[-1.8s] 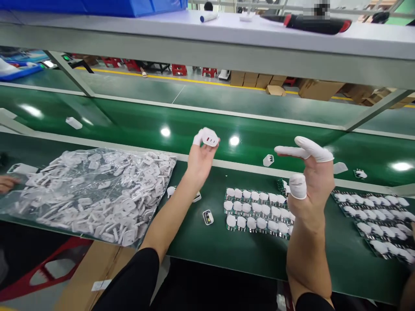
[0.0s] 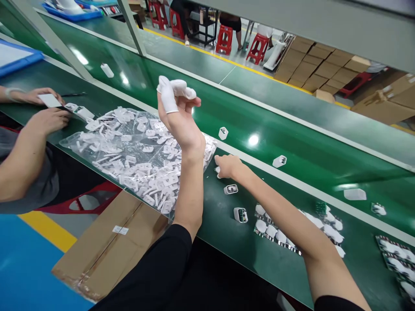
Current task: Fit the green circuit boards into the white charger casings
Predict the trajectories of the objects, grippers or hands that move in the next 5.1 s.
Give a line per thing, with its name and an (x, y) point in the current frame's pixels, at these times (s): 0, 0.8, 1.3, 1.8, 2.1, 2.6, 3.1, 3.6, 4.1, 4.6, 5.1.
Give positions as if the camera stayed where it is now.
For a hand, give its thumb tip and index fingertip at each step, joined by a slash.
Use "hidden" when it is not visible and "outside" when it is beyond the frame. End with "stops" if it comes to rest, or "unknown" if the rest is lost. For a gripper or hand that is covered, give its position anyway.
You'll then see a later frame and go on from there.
green circuit board with white pad: (218, 171) (257, 172) hidden hidden hidden outside hidden hidden hidden hidden hidden
white charger casing: (355, 194) (355, 194) (355, 194) (355, 194) (326, 173) (362, 210) outside outside outside outside outside
left hand: (149, 78)/(183, 88) (272, 131)/(268, 132) unknown
right hand: (214, 172)/(217, 165) (252, 169)/(255, 168) unknown

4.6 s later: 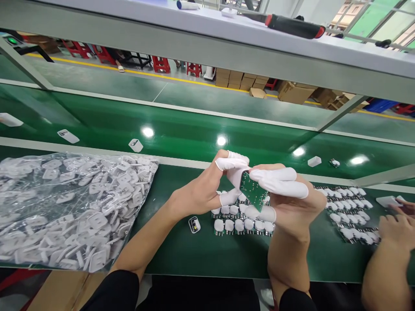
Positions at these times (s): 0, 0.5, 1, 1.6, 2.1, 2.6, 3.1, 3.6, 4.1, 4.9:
green circuit board with white pad: (254, 190) (252, 190) (247, 182) hidden hidden hidden hidden hidden hidden hidden
white charger casing: (237, 177) (237, 178) (238, 179) hidden (154, 127) (190, 150) (170, 152) stops
green circuit board with white pad: (242, 175) (242, 175) (242, 175) (242, 175) (242, 175) (192, 156) (173, 148) (221, 167) (223, 166) (220, 163)
left hand: (240, 195)/(248, 169) (237, 192)/(249, 169) (245, 203)/(249, 171) (210, 142)/(214, 145) (157, 120)/(152, 127) (202, 155)/(199, 150) (181, 151)/(175, 144) (223, 178)/(211, 156) (225, 182)/(221, 147) (222, 179)/(212, 142)
right hand: (242, 210)/(265, 184) (243, 208)/(262, 182) (236, 195)/(252, 165) (248, 199)/(273, 151) (263, 183)/(279, 153) (258, 176)/(265, 154) (255, 178)/(264, 157) (225, 172)/(227, 153) (226, 171)/(230, 153) (223, 171)/(216, 152)

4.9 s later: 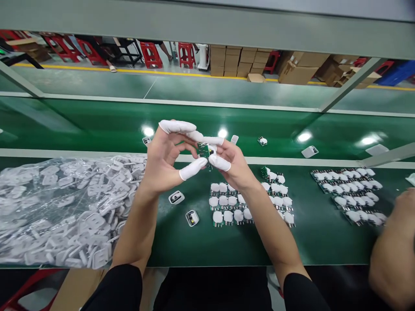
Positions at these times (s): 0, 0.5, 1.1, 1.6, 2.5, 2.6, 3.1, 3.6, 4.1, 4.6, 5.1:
green circuit board with white pad: (206, 153) (290, 131) (298, 133) (245, 144) (240, 172) (239, 172) (237, 172) (233, 171) hidden hidden hidden
white charger casing: (234, 140) (234, 140) (226, 134) hidden (154, 171) (157, 170) (157, 171) (175, 171) (164, 145) (172, 133) (186, 145)
left hand: (208, 170)/(190, 130) (208, 136)/(210, 133) (223, 140)/(217, 135) (199, 134)/(206, 137) (218, 174)/(224, 149) (219, 176)/(225, 152) (219, 176)/(221, 149) (219, 178)/(222, 155) (182, 134)/(191, 134) (172, 124)/(174, 128) (196, 146)/(188, 144)
right hand: (207, 161)/(201, 142) (308, 135)/(290, 120) (314, 144)/(317, 110) (230, 156)/(240, 130) (227, 191)/(235, 164) (227, 191)/(237, 166) (227, 193)/(237, 167) (223, 191)/(229, 161) (230, 187)/(241, 144) (230, 185)/(238, 149) (227, 181)/(229, 151)

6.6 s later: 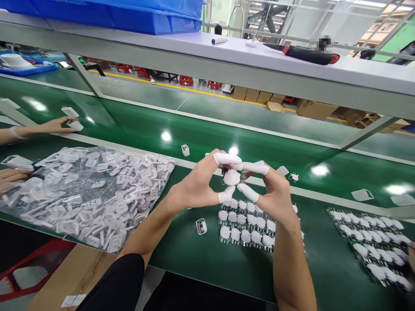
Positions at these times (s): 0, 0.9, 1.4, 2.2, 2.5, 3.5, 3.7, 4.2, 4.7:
green circuit board with white pad: (231, 177) (291, 157) (334, 157) (260, 182) (254, 181) (249, 184) stops
white charger casing: (282, 171) (266, 166) (262, 164) (242, 174) (236, 175) (238, 175) stops
left hand: (230, 188)/(244, 165) (283, 152)/(274, 131) (259, 170)/(258, 162) (249, 185)/(233, 170) (247, 186)/(230, 174) (255, 194)/(235, 180) (256, 195)/(238, 178) stops
right hand: (240, 184)/(241, 167) (281, 164)/(278, 143) (317, 161)/(320, 145) (245, 197)/(268, 166) (244, 192)/(264, 166) (246, 194)/(255, 173) (249, 196)/(260, 176) stops

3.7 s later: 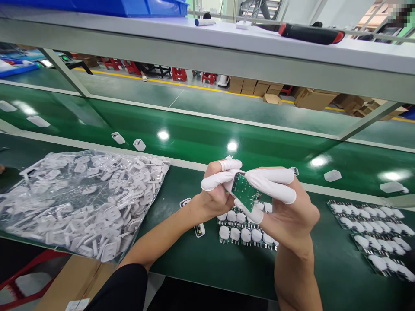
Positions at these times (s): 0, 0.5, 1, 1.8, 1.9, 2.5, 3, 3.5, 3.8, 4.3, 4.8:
green circuit board with white pad: (244, 192) (246, 194) (245, 193) (235, 166) (235, 165) hidden hidden hidden hidden hidden hidden
white charger casing: (230, 182) (231, 184) (232, 184) (241, 183) (242, 184) (238, 170) (207, 146) (194, 148) stops
green circuit board with white pad: (295, 172) (295, 172) (295, 172) (295, 172) (295, 172) (295, 172) (295, 172) (166, 148) (169, 130) (256, 154) (302, 157)
left hand: (254, 197)/(232, 180) (253, 199)/(232, 181) (253, 199)/(235, 182) (244, 181)/(236, 166) (238, 177)/(234, 168) (237, 159)/(233, 169) (207, 150)/(204, 147) (179, 143)/(175, 139) (183, 134)/(178, 128) (257, 146)/(248, 151) (251, 165)/(243, 151)
right hand: (246, 199)/(256, 181) (246, 199)/(256, 182) (246, 199)/(254, 178) (241, 194)/(246, 163) (243, 191)/(247, 164) (240, 176)/(245, 154) (255, 154)/(256, 143) (290, 149)/(290, 143) (282, 148)/(281, 143) (253, 163)/(253, 152) (316, 142)/(301, 152)

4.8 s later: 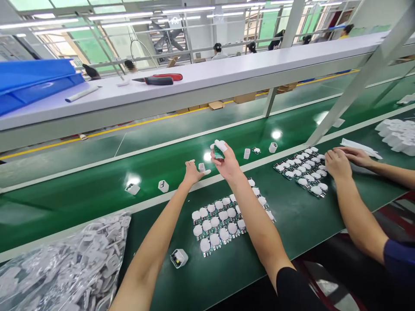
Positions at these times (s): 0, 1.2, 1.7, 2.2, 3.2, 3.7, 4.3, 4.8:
green circuit board with white pad: (219, 151) (157, 180) (161, 184) (171, 171) (199, 187) (205, 190) stops
white charger casing: (202, 167) (183, 187) (181, 189) (182, 188) (164, 180) (175, 181) (168, 184) (160, 187)
white charger casing: (247, 154) (247, 154) (247, 154) (247, 154) (247, 154) (247, 154) (185, 173) (164, 182)
left hand: (209, 171)/(198, 162) (196, 190)/(187, 182) (194, 190)/(186, 189) (193, 193)/(182, 187) (174, 183)/(164, 176) (179, 188)/(172, 185) unknown
right hand: (216, 139)/(220, 147) (187, 174)/(193, 161) (188, 180)/(183, 175) (185, 176)/(184, 164) (230, 230)/(229, 236) (212, 192)/(212, 192) (192, 170)/(195, 167) (177, 168)/(181, 166)

